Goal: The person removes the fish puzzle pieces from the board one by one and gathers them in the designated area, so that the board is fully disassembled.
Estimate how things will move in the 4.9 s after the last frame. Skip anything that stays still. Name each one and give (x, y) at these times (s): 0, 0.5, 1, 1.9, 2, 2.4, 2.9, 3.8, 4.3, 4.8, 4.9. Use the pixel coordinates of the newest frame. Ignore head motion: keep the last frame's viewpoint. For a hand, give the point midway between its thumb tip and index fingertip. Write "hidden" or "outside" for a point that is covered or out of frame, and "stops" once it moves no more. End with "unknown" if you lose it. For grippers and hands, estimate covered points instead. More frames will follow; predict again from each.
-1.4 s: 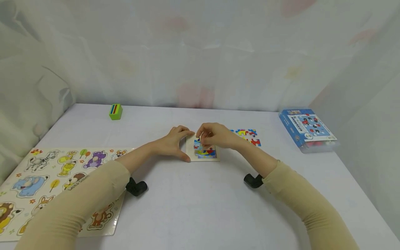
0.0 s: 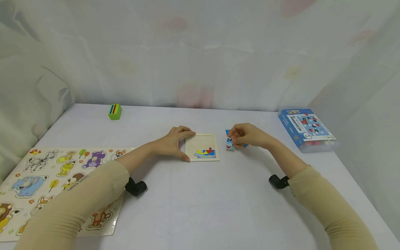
blue puzzle piece with red and black marks: (229, 144) (233, 149) (233, 153) stops
right hand: (227, 139) (231, 143) (230, 148) (230, 149) (230, 149) (227, 145) (215, 146) (199, 152) stops

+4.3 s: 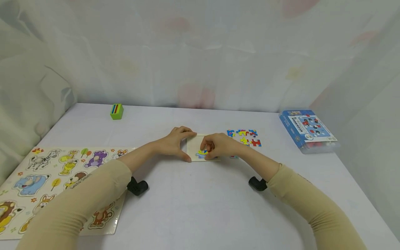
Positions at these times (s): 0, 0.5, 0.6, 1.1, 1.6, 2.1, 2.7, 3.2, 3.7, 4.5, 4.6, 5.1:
yellow and blue puzzle piece: (202, 154) (203, 154) (203, 154) (202, 154) (203, 154) (203, 153) (204, 154) (209, 147) (228, 144) (247, 151) (247, 152) (247, 154)
right hand: (199, 155) (199, 156) (199, 155) (199, 155) (199, 154) (199, 152) (199, 151) (207, 143) (225, 142) (244, 149) stops

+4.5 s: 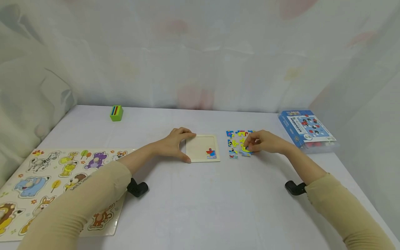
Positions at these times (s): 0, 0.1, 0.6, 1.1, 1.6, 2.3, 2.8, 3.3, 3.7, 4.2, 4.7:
right hand: (244, 149) (244, 150) (244, 152) (243, 152) (243, 149) (224, 150) (213, 152) (207, 152) stops

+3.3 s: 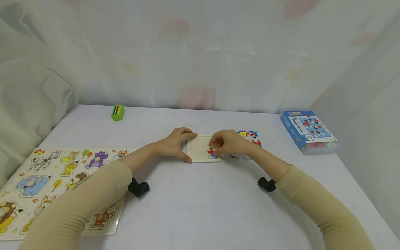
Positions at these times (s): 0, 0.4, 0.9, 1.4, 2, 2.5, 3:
red and blue puzzle piece: (212, 153) (212, 153) (213, 153) (212, 153) (213, 152) (213, 153) (222, 147)
right hand: (208, 152) (207, 154) (208, 154) (208, 154) (208, 153) (210, 150) (219, 145)

